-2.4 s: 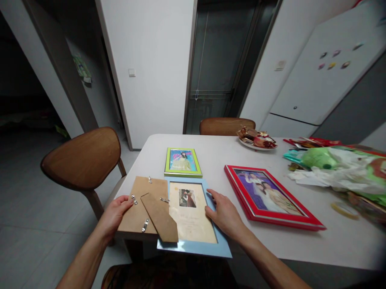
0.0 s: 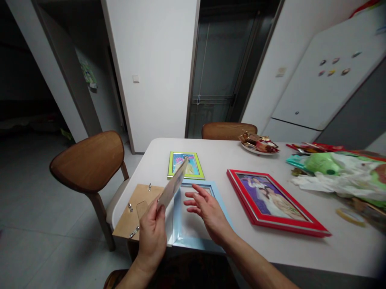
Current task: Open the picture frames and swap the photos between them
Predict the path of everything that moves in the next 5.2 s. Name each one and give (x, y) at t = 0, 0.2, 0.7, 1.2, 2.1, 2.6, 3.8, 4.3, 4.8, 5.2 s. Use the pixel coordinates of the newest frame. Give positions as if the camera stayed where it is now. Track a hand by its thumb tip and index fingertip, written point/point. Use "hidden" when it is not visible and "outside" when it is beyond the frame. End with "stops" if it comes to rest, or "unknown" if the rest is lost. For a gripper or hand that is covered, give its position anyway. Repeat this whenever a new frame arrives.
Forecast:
brown backing board of the blue frame: (140, 211) (140, 211) (140, 211) (140, 211) (157, 206) (201, 207) (199, 209) (196, 206) stops
pink portrait photo with beige printed back: (173, 185) (189, 198) (201, 208) (200, 210) (202, 209) hidden hidden hidden hidden hidden
left hand: (164, 207)/(168, 195) (179, 208)/(179, 197) (191, 240)/(192, 218) (192, 248)/(194, 227) (153, 237)/(148, 215) (198, 237)/(196, 221) (192, 249)/(190, 237) stops
right hand: (192, 193)/(192, 184) (204, 197)/(197, 189) (212, 197)/(210, 186) (208, 201)/(210, 186) (175, 239)/(163, 213) (222, 235)/(210, 216) (216, 207)/(211, 209) (203, 242)/(194, 236) (191, 212)/(185, 208) (180, 210)/(181, 217)

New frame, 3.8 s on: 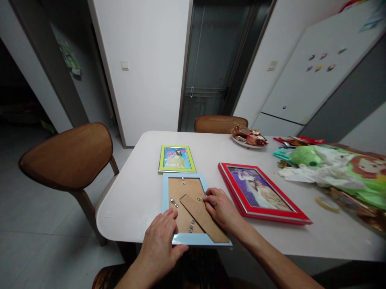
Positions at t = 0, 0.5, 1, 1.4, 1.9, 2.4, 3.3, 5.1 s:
light blue picture frame: (191, 207) (187, 207) (187, 208) (185, 209) (186, 208) (186, 211) (184, 215) (172, 213)
brown backing board of the blue frame: (189, 205) (187, 202) (186, 199) (188, 199) (186, 206) (184, 207) (182, 209) hidden
left hand: (182, 246)/(180, 234) (180, 248)/(178, 236) (179, 247)/(177, 236) (179, 247)/(177, 237) (178, 249)/(177, 238) (183, 261)/(186, 235) (179, 262)/(188, 233) (151, 254)/(146, 273)
right hand: (207, 202)/(202, 203) (193, 239)/(184, 233) (181, 208)/(175, 205) (170, 206)/(171, 213) (179, 179)/(181, 183) (184, 177)/(182, 180) (178, 180)/(179, 179) (198, 212)/(194, 201)

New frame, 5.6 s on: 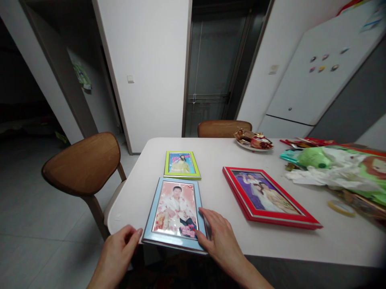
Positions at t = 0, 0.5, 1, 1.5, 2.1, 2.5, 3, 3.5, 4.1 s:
light blue picture frame: (177, 211) (181, 233) (257, 187) (263, 188) (263, 188) (268, 191) stops
pink portrait photo with beige printed back: (176, 209) (181, 231) (258, 185) (264, 186) (263, 185) (268, 189) stops
lime green picture frame: (182, 165) (182, 165) (182, 165) (182, 165) (183, 174) (194, 214) (179, 203) (185, 211) (185, 211)
photo of a girl in a yellow dress: (182, 164) (182, 164) (182, 164) (182, 164) (183, 172) (194, 212) hidden hidden hidden
left hand: (144, 230)/(141, 241) (166, 259)/(164, 249) (251, 201)/(249, 199) (247, 195)/(240, 187) (198, 199)/(194, 187) unknown
right hand: (199, 230)/(198, 210) (212, 246)/(206, 222) (300, 201)/(290, 185) (302, 200)/(293, 187) (275, 198)/(265, 191) (228, 219)/(220, 204) (194, 214)/(192, 196) (191, 224)/(183, 211) (184, 229)/(179, 229)

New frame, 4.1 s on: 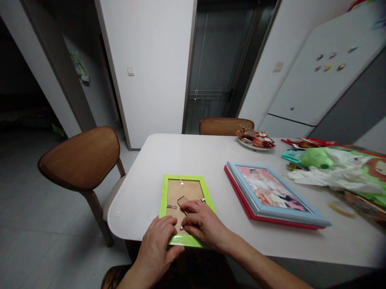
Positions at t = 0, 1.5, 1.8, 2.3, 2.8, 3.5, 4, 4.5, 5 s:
lime green picture frame: (187, 209) (190, 209) (190, 210) (191, 210) (192, 207) (193, 206) (197, 204) (198, 205) (197, 209)
brown backing board of the green frame: (185, 205) (187, 209) (187, 210) (187, 210) (188, 207) (141, 206) (129, 211) stops
photo of a girl in a yellow dress: hidden hidden hidden hidden hidden (192, 205) (195, 201) (163, 197) (163, 208)
left hand: (181, 246)/(180, 236) (184, 248)/(182, 238) (185, 248)/(183, 239) (184, 249)/(183, 239) (183, 244)/(184, 226) (128, 209)/(124, 199) (173, 222)/(170, 201) (154, 207)/(151, 188) (143, 224)/(142, 211)
right hand: (186, 227)/(182, 227) (182, 184)/(180, 183) (182, 184)/(179, 184) (181, 186)/(177, 186) (194, 211)/(191, 198) (209, 202)/(209, 189) (215, 197)/(216, 179) (213, 196)/(215, 180) (217, 202)/(216, 190)

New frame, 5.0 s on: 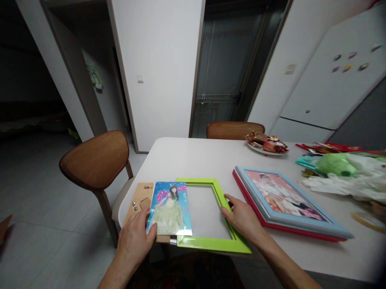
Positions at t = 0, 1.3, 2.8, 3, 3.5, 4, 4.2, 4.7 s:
brown backing board of the green frame: (141, 202) (141, 202) (152, 204) (151, 206) (184, 204) (203, 204) stops
photo of a girl in a yellow dress: (170, 209) (208, 209) (203, 203) (205, 207) hidden hidden hidden hidden
left hand: (151, 223)/(150, 210) (184, 216)/(178, 199) (154, 236)/(156, 211) (138, 234)/(140, 215) (187, 231)/(187, 214) (201, 238)/(199, 229) (199, 248)/(196, 234) (196, 244)/(195, 232)
right hand: (225, 206)/(224, 194) (221, 201)/(211, 185) (189, 213)/(185, 202) (152, 238)/(155, 218) (209, 230)/(197, 213) (220, 231)/(211, 217) (219, 212)/(211, 205) (215, 201)/(211, 202)

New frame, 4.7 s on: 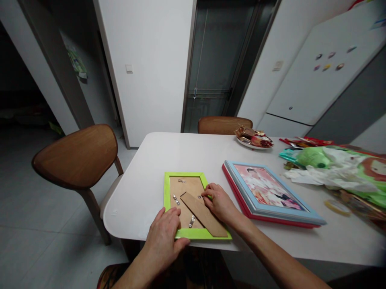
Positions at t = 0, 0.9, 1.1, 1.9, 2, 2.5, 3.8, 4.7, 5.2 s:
light blue picture frame: (268, 189) (268, 189) (268, 189) (268, 189) (268, 189) (268, 189) (265, 194) (185, 167) hidden
lime green picture frame: (191, 204) (188, 204) (188, 205) (188, 207) (188, 208) (191, 205) (264, 181) (186, 153) (188, 147)
photo of a girl in a yellow dress: hidden hidden hidden hidden hidden hidden (264, 179) (186, 151) (188, 148)
red picture frame: (264, 203) (264, 203) (264, 203) (264, 203) (264, 203) (264, 203) (265, 209) (184, 172) (190, 174)
left hand: (185, 242)/(183, 229) (182, 240)/(182, 224) (182, 243)/(182, 224) (179, 244)/(180, 228) (178, 245)/(180, 229) (181, 243)/(191, 227) (245, 214)/(241, 187) (165, 172)/(161, 159) (195, 164)/(178, 130)
right hand: (204, 196)/(200, 198) (183, 208)/(177, 205) (174, 202)/(174, 205) (181, 177)/(183, 178) (181, 177)/(184, 177) (213, 179)/(209, 177) (291, 194)/(276, 190) (204, 156)/(208, 147) (193, 162)/(200, 131)

